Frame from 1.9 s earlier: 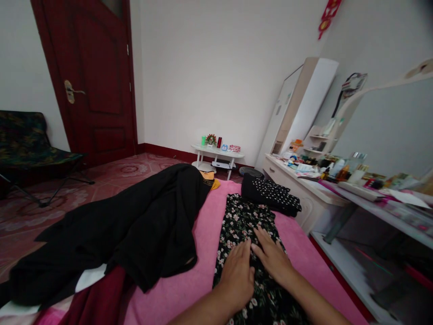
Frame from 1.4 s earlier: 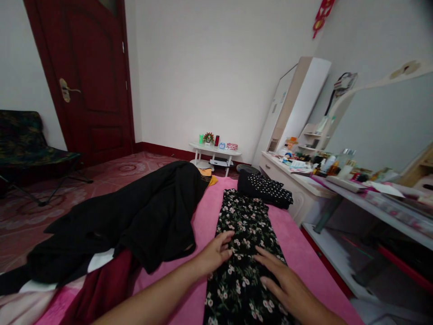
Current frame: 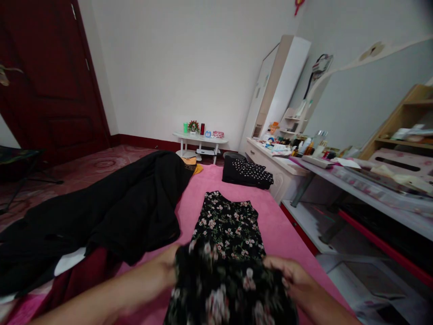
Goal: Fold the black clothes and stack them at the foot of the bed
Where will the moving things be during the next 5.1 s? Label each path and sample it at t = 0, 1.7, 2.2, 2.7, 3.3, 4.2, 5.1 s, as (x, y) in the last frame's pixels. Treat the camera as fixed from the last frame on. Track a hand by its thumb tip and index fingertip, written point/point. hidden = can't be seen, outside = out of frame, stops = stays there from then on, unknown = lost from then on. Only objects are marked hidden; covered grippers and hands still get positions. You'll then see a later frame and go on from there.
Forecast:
black floral garment: (230, 257) (227, 245) (230, 214) (223, 215) (223, 227) (223, 206) (251, 147)
left hand: (197, 277)/(204, 267) (212, 194)/(208, 190) (212, 170)/(211, 171) (194, 224)/(202, 226) (200, 223)/(194, 212) (236, 255)/(250, 256) (206, 209)/(210, 207)
right hand: (269, 283)/(258, 284) (244, 204)/(248, 201) (249, 180)/(251, 177) (262, 242)/(251, 235) (245, 215)/(254, 214) (224, 220)/(223, 213) (256, 150)/(251, 145)

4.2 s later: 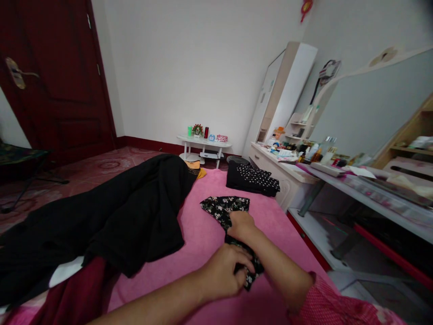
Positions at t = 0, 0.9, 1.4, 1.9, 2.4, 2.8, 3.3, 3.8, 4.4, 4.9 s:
black floral garment: (229, 215) (255, 152) (254, 172) (257, 174) stops
plain black long-sleeved top: (112, 215) (112, 215) (112, 215) (112, 215) (112, 215) (112, 215) (112, 215) (112, 215) (135, 215) (133, 212)
left hand: (244, 272)/(260, 273) (210, 216)/(214, 215) (209, 219)/(215, 214) (209, 218)/(214, 215) (208, 218)/(213, 218) (208, 217)/(212, 218) (208, 217)/(212, 218) (208, 219)/(213, 218) (157, 172)/(146, 161) (154, 156)/(154, 156)
right hand: (229, 230)/(228, 222) (263, 155)/(257, 150) (250, 179)/(246, 168) (220, 214)/(218, 205) (215, 228)/(212, 214) (216, 227)/(213, 214) (216, 226)/(212, 215) (216, 227)/(212, 214) (216, 226)/(210, 221) (216, 223)/(212, 219)

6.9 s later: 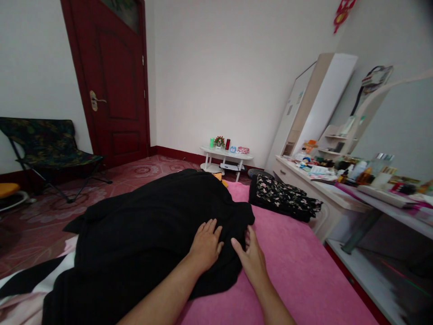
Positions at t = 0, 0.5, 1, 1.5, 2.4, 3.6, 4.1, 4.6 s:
plain black long-sleeved top: (156, 239) (156, 239) (156, 239) (182, 233) (238, 243) (260, 317) (253, 287) (251, 281)
left hand: (222, 242)/(222, 226) (222, 242)/(222, 226) (222, 242)/(222, 226) (244, 275)/(247, 246) (208, 247)/(213, 221) outside (173, 195)/(176, 181) (174, 173)/(176, 169)
right hand: (236, 238)/(248, 225) (231, 239)/(248, 220) (232, 249)/(231, 226) (282, 232)/(281, 224) (222, 311)/(213, 256) unknown

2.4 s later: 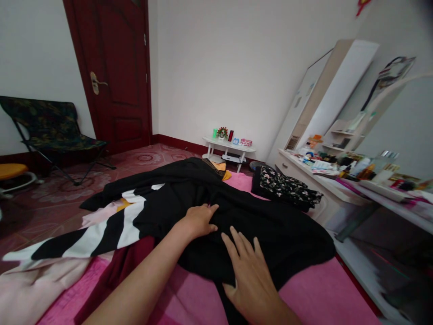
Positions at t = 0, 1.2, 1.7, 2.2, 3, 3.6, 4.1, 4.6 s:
plain black long-sleeved top: (244, 226) (263, 284) (255, 263) (254, 258) (254, 270) (265, 271) (266, 267) (253, 271)
left hand: (216, 228)/(220, 206) (197, 302)/(210, 300) (183, 180)/(185, 167) (183, 159)/(185, 156) (238, 227)/(238, 216) (239, 227)/(238, 216) unknown

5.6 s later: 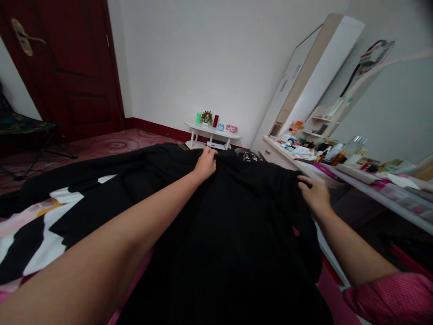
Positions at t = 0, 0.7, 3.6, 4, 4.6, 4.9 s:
plain black long-sleeved top: (233, 239) (236, 290) (220, 254) (226, 268) (242, 270) (240, 262)
left hand: (214, 164)/(218, 154) (173, 293)/(192, 285) (118, 313)/(128, 322) unknown
right hand: (300, 184)/(298, 178) (327, 297)/(328, 305) outside unknown

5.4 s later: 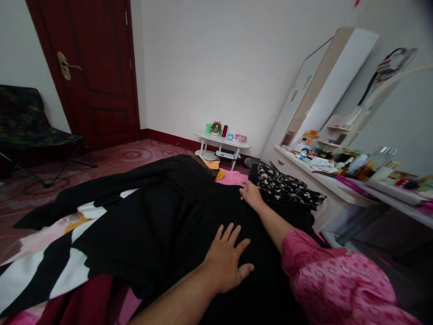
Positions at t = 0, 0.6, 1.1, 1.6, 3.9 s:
plain black long-sleeved top: (254, 257) (257, 281) (257, 281) (257, 281) hidden
right hand: (241, 193)/(241, 185) (224, 194)/(229, 181) (262, 220)/(266, 211) (250, 206)/(254, 201) (261, 228)/(260, 219)

